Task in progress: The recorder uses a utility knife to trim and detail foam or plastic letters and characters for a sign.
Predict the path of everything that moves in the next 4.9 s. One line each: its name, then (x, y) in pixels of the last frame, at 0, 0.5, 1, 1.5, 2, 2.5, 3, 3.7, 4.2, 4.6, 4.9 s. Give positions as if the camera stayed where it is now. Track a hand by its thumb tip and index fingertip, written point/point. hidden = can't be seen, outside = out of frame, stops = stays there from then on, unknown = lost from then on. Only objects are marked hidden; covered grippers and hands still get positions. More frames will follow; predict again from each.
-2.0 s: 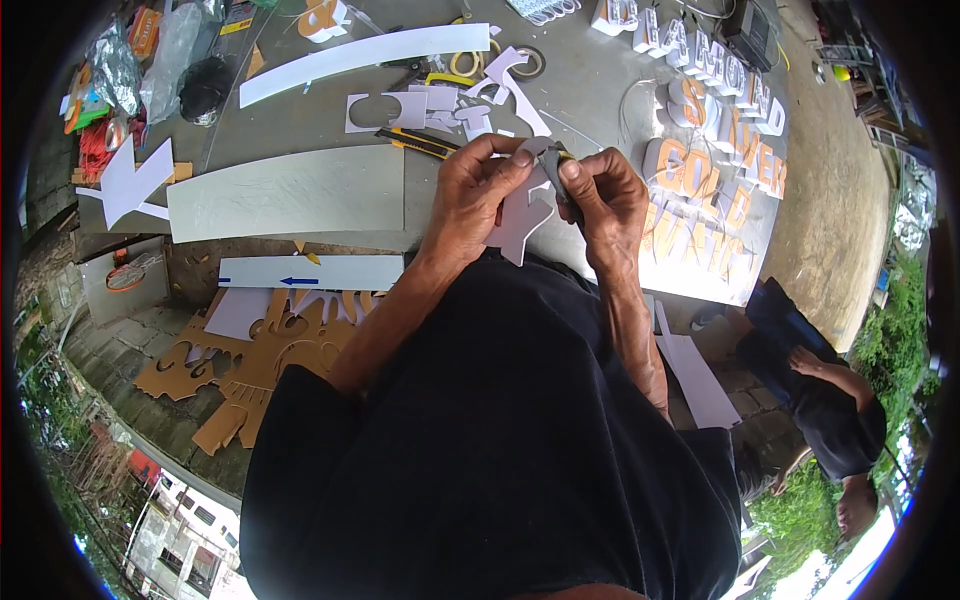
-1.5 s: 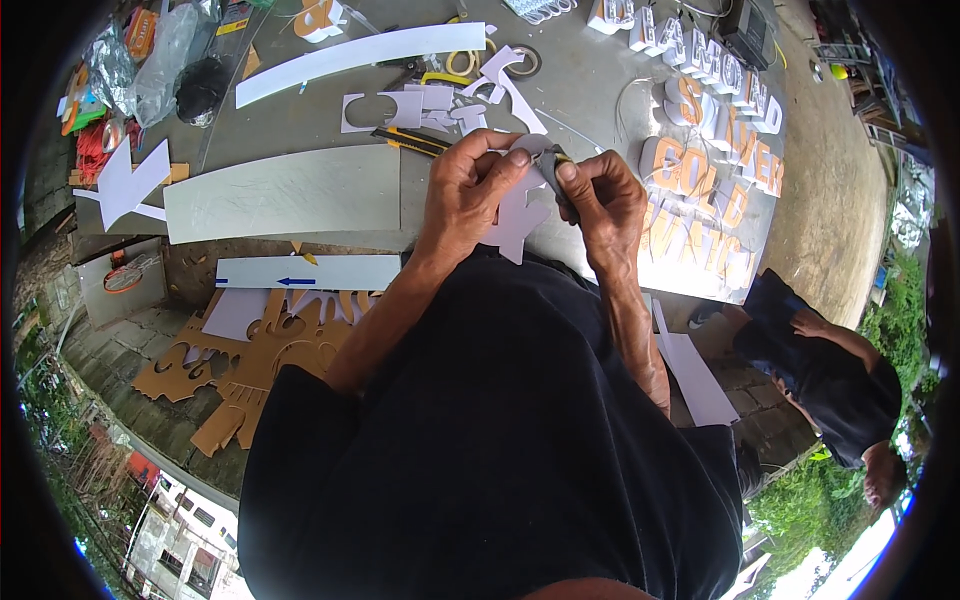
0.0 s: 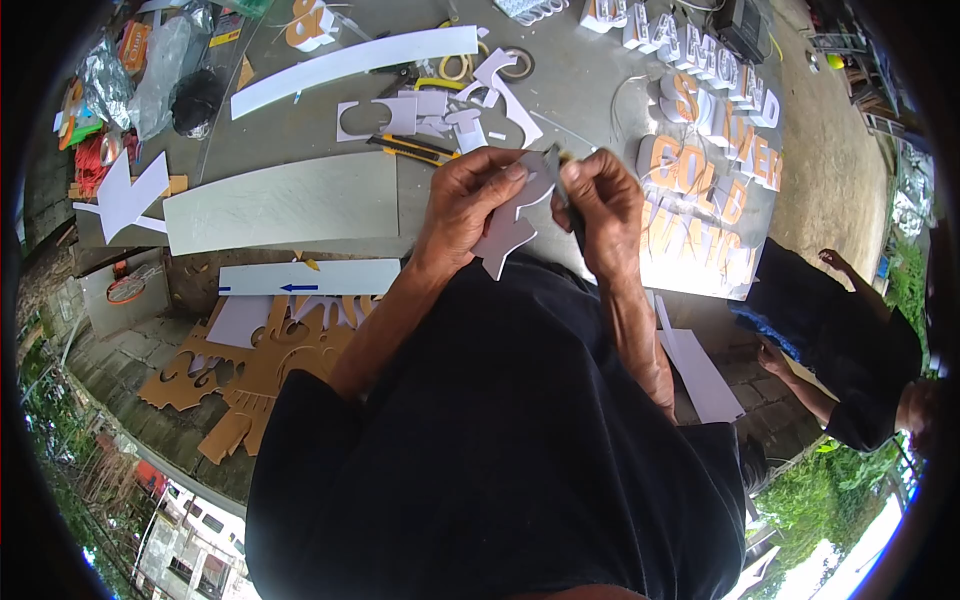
dark sandpaper-wrapped hand tool: (564, 189) (559, 192) (561, 178) (540, 178) (536, 187) (538, 190) (539, 190) (534, 185) (538, 188) (540, 204) (536, 190)
left hand: (518, 166)/(529, 157) (511, 153)/(511, 129) (522, 155)/(524, 130) (515, 150)/(522, 124) (510, 149)/(518, 146) (516, 151)/(522, 149) (515, 152)/(520, 149) (513, 148)/(520, 146) (525, 151)/(527, 150) (535, 160)/(540, 158) (514, 179)/(535, 140)
right hand: (564, 168)/(570, 189) (563, 163)/(564, 158) (559, 152)/(564, 157) (548, 185)/(560, 175) (535, 196)/(548, 183) (540, 203)/(554, 190) (539, 204)/(554, 191) (531, 193)/(546, 180) (538, 198)/(544, 197) (536, 207)/(541, 203) (540, 200)/(541, 199)

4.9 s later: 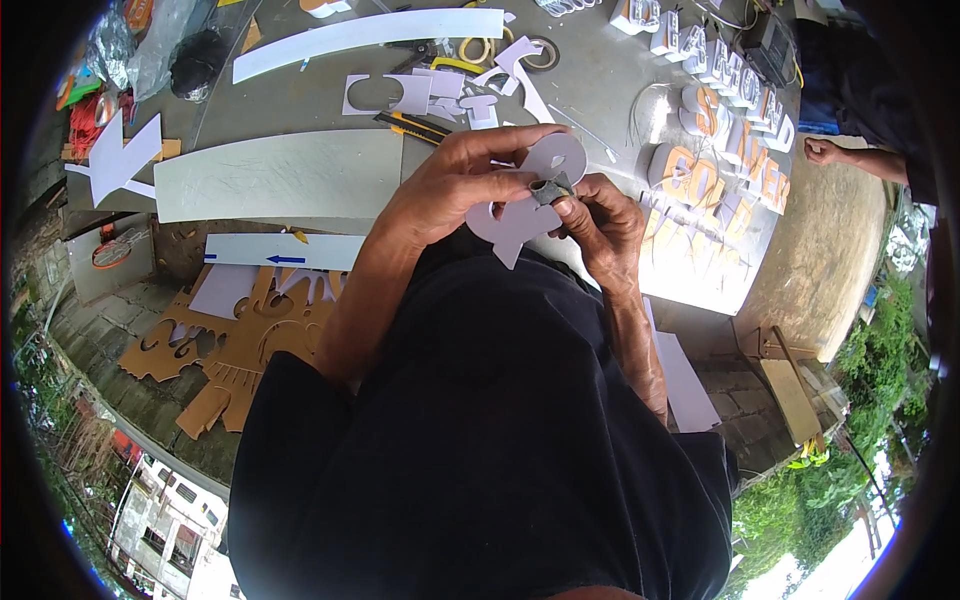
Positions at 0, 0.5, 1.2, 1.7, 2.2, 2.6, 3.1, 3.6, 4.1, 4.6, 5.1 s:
white foam ampersand cutout: (526, 204) (511, 209) (513, 199) (516, 200) (512, 196) (510, 188) (517, 183) (533, 188) (527, 184) (530, 193) (538, 189)
dark sandpaper-wrapped hand tool: (552, 190) (536, 206) (550, 215) (555, 217) (567, 205) (587, 214) (574, 200) (555, 207) (560, 205) (552, 213) (584, 244)
left hand: (534, 178)/(557, 138) (528, 170)/(533, 161) (526, 161)/(534, 151) (532, 161)/(543, 156) (524, 154)/(529, 153) (509, 150)/(515, 157) (540, 200)/(525, 151) (538, 212)/(528, 171) (542, 208)/(534, 182) (545, 222)/(541, 192) (540, 210)/(534, 186)
right hand: (556, 202)/(556, 199) (534, 219)/(541, 216) (544, 225)/(551, 213) (543, 223)/(555, 205) (564, 215)/(570, 209) (590, 205)/(583, 189) (581, 223)/(577, 186) (564, 232)/(559, 197) (572, 229)/(571, 193) (570, 242)/(557, 203) (591, 211)/(576, 217)

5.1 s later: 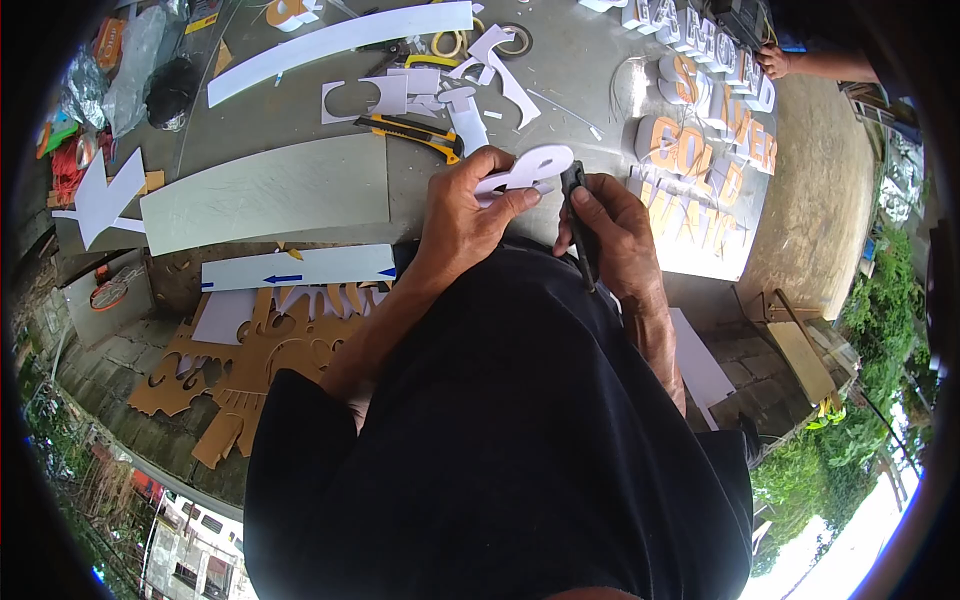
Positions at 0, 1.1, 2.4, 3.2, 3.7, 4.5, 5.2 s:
white foam ampersand cutout: (525, 172) (543, 181) (542, 182) (501, 161) (510, 180) (491, 150) (496, 163)
dark sandpaper-wrapped hand tool: (579, 222) (561, 235) (559, 229) (564, 240) (552, 227) (556, 195) (551, 210)
left hand: (530, 193)/(521, 170) (527, 193)/(520, 183) (525, 191)/(515, 182) (513, 185)/(502, 172) (520, 187)/(503, 180) (508, 174)/(500, 143) (514, 189)/(505, 157)
right hand: (581, 187)/(567, 196) (552, 189)/(548, 203) (550, 187)/(554, 203) (555, 190)/(562, 208) (541, 178)/(551, 200) (557, 158)/(552, 175) (547, 178)/(551, 197)

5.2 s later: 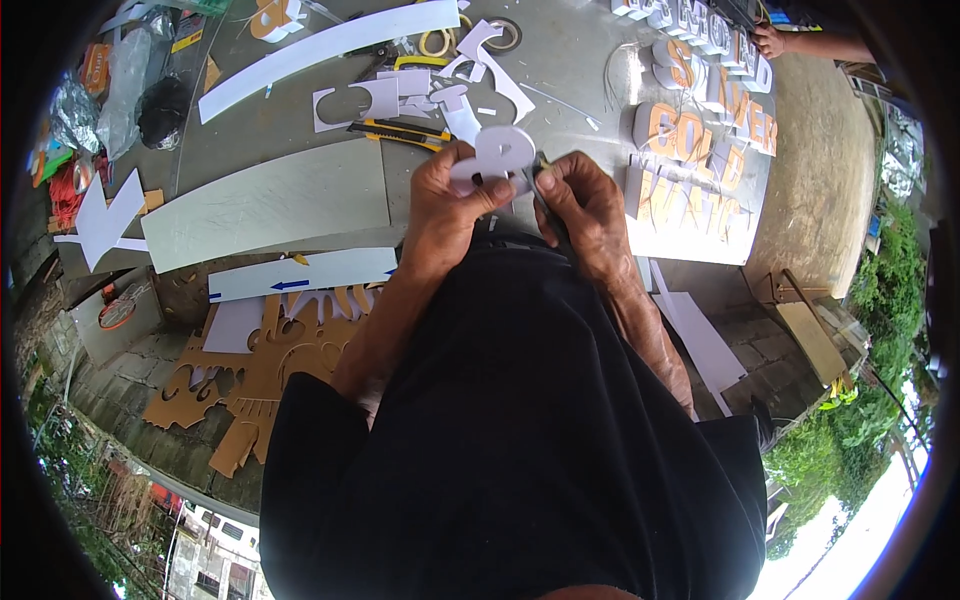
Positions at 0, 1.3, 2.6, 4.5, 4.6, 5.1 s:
white foam ampersand cutout: (494, 162) (482, 141) (492, 149) (490, 161) (490, 159) (481, 146)
dark sandpaper-wrapped hand tool: (550, 207) (580, 174) (520, 158) (533, 148) (520, 152) (504, 167)
left hand: (513, 187)/(502, 155) (489, 161)/(489, 134) (492, 149)/(498, 134) (483, 159)/(498, 153) (482, 161)/(498, 150) (480, 147)/(487, 125)
right hand: (545, 175)/(551, 193) (584, 148)/(579, 150) (519, 165)/(549, 173) (536, 144)/(553, 164) (516, 156)/(540, 169) (501, 179)/(534, 178)

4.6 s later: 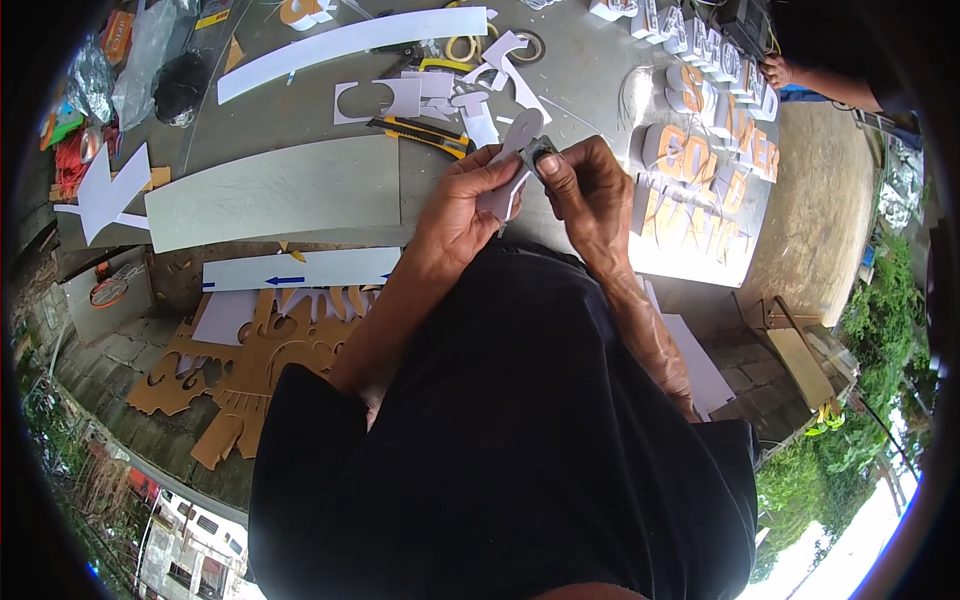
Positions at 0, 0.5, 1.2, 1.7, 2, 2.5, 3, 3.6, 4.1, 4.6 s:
white foam ampersand cutout: (510, 160) (503, 147) (501, 147) (501, 150) (496, 144) (490, 136) (497, 146) (500, 141) (466, 133) (474, 151)
dark sandpaper-wrapped hand tool: (542, 156) (525, 169) (532, 188) (529, 194) (534, 193) (562, 172) (529, 185) (513, 180) (586, 191) (557, 204)
left hand: (502, 161)/(518, 153) (502, 148)/(510, 128) (503, 141)/(512, 130) (501, 140)/(510, 129) (496, 136)/(500, 123) (505, 133)/(494, 118) (504, 148)/(502, 133) (490, 112)/(503, 128) (502, 153)/(480, 118) (517, 165)/(502, 149)
right hand: (538, 158)/(558, 174) (522, 180)/(552, 182) (531, 194)/(544, 181) (530, 200)/(541, 185) (536, 197)/(549, 186) (557, 179)/(565, 173) (520, 198)/(538, 184) (511, 191)/(520, 192) (591, 155)/(587, 165) (554, 160)/(552, 179)

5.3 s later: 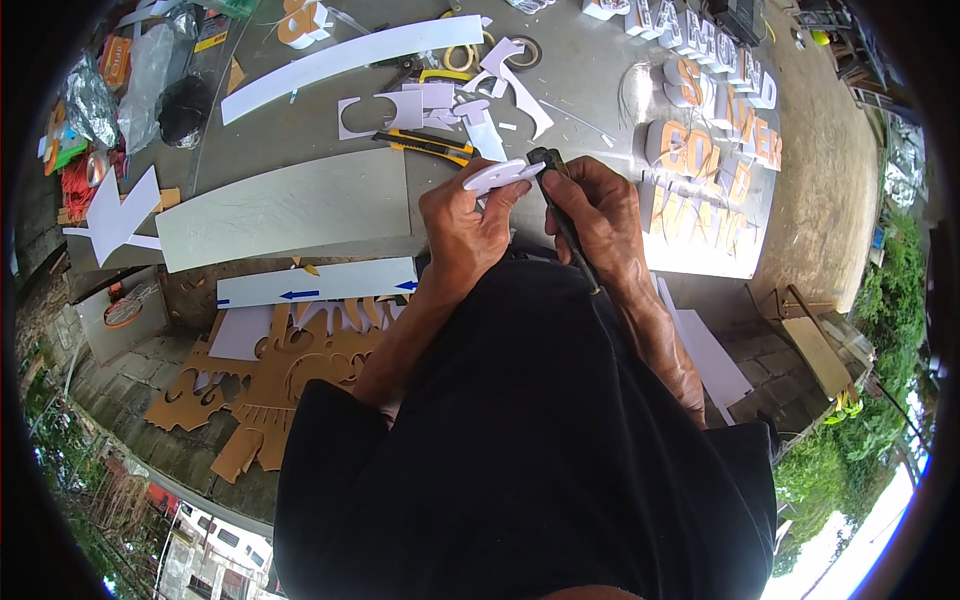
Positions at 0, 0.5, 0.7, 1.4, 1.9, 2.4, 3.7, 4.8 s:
white foam ampersand cutout: (502, 175) (509, 182) (517, 184) (519, 183) (510, 173) (483, 162) (499, 190) (485, 172)

